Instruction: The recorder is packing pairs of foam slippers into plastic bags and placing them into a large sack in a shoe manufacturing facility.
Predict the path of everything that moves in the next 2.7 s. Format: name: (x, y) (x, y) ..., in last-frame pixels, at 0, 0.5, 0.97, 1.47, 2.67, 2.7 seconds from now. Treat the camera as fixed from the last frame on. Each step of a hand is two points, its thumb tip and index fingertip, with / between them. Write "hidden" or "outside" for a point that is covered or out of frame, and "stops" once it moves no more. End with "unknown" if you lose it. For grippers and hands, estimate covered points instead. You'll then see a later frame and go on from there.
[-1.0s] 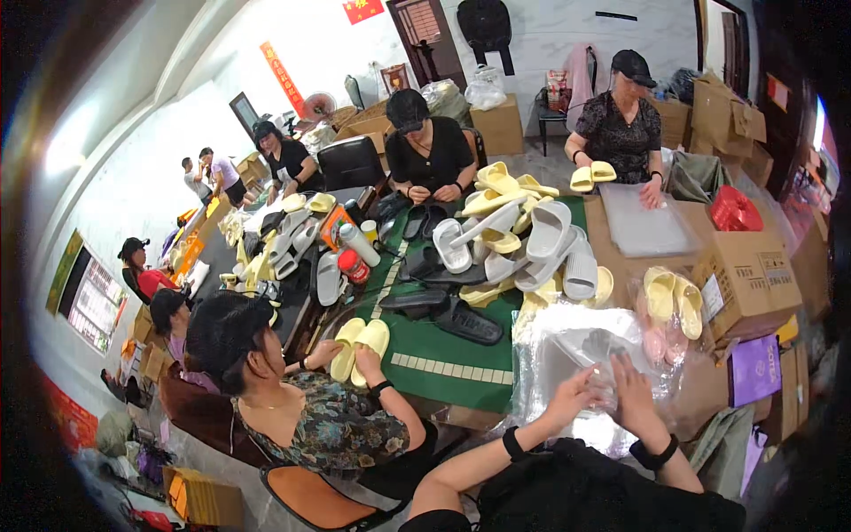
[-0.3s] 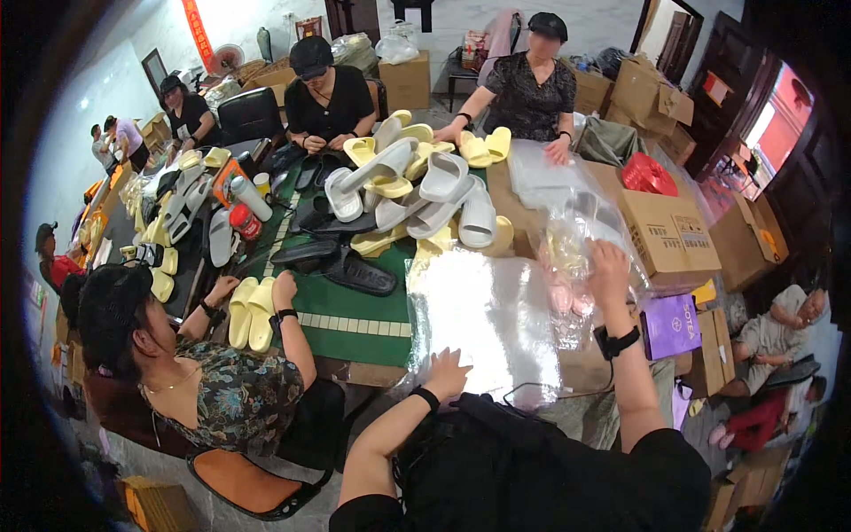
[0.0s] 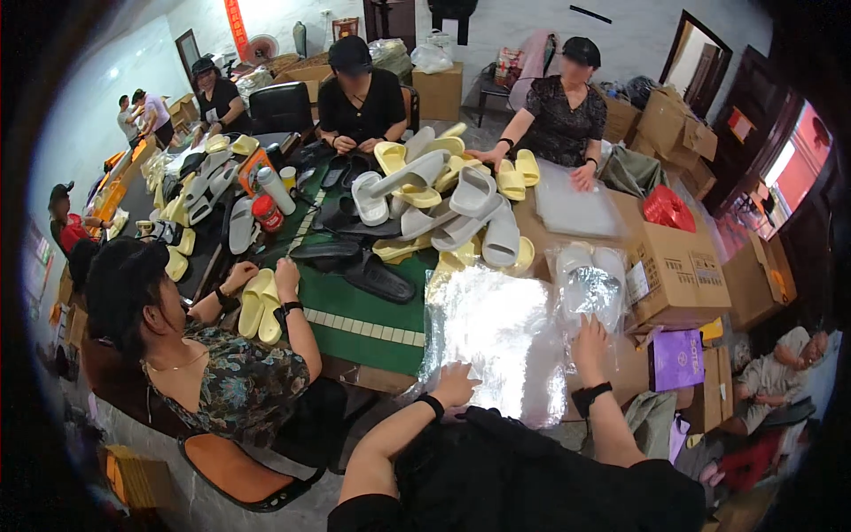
black foam slipper: (379, 279) (379, 279) (380, 281) (378, 276) (552, 304) (555, 307)
left hand: (471, 390)/(480, 381) (437, 309)/(421, 295) (392, 297)/(360, 303) (382, 292)/(383, 287) (491, 345)/(522, 350) (492, 347)/(528, 355)
right hand: (582, 333)/(586, 317) (492, 410)/(487, 395) (477, 413)/(474, 399) (479, 413)/(475, 406) (504, 354)/(521, 326) (507, 350)/(526, 322)

